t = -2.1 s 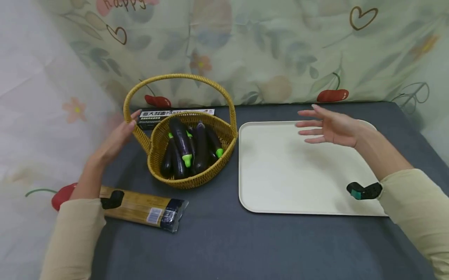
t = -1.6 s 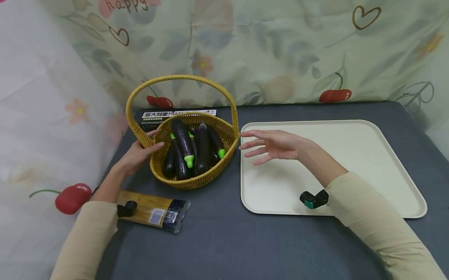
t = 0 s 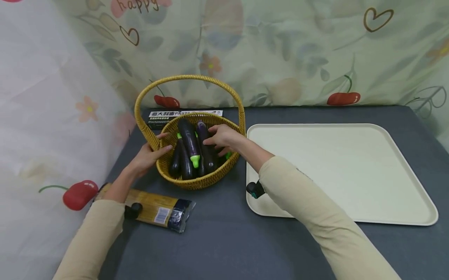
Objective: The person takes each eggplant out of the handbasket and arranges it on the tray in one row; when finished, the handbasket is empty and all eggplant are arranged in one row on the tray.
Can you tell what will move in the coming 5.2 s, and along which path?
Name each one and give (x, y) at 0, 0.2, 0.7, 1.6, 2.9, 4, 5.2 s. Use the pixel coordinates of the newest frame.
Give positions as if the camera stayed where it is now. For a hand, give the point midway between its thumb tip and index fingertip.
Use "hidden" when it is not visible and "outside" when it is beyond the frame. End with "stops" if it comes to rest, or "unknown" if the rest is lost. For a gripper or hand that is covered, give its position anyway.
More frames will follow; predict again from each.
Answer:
eggplant with dark stem: (207, 148) (207, 148) (205, 149) (219, 152) (264, 154) (256, 155) (258, 159)
right hand: (207, 136) (207, 136) (206, 136) (217, 137) (262, 143) (255, 144) (259, 136)

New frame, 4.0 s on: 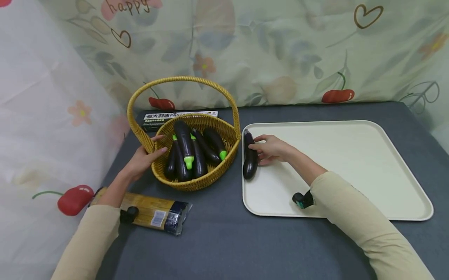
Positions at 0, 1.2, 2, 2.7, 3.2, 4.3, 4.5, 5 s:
eggplant with green stem: (184, 143) (184, 143) (184, 143) (184, 142) (183, 142) (225, 148) (242, 157) (270, 154)
right hand: (251, 143) (254, 136) (204, 134) (187, 137) (187, 138) (231, 147) (247, 156) (273, 152)

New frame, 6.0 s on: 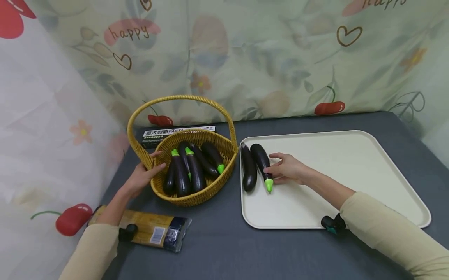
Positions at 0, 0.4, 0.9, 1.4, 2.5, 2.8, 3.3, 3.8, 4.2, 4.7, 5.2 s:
eggplant with green stem: (213, 156) (213, 156) (213, 156) (213, 156) (214, 157) (210, 158) (209, 158) (204, 156) (220, 161) (249, 169) (274, 161)
right hand: (265, 162) (262, 160) (268, 151) (239, 147) (209, 141) (211, 149) (209, 147) (207, 144) (221, 148) (249, 156) (274, 151)

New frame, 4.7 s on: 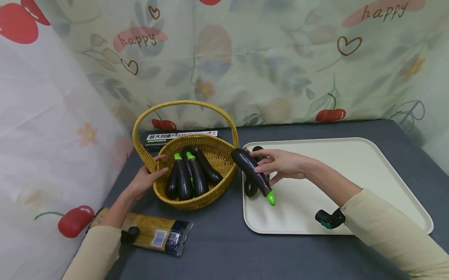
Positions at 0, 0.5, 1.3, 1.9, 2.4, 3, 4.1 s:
eggplant with green stem: (252, 173) (276, 166) stops
right hand: (251, 161) (275, 156) (275, 157) (275, 157) (281, 147) (266, 148) (210, 156)

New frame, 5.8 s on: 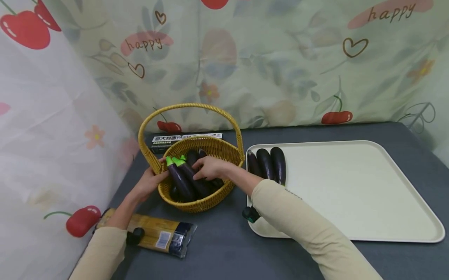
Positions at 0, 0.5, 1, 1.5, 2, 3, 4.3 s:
eggplant with green stem: (194, 177) (195, 174) (201, 167) (203, 166) (225, 169) (282, 174) (294, 172)
right hand: (194, 172) (195, 168) (199, 155) (204, 152) (224, 157) (278, 162) (290, 162)

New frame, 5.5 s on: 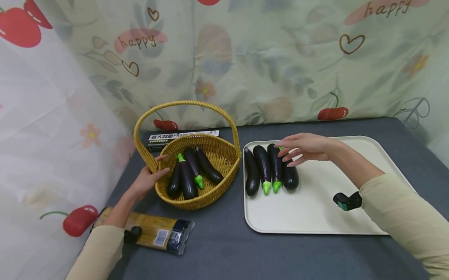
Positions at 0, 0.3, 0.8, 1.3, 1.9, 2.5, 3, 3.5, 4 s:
eggplant with dark stem: (208, 166) (208, 166) (208, 166) (208, 166) (208, 166) (206, 166) (206, 166) (202, 159) (206, 158)
right hand: (276, 146) (261, 152) (233, 157) (210, 157) (206, 156) (202, 162) (204, 165) (202, 155) (209, 152)

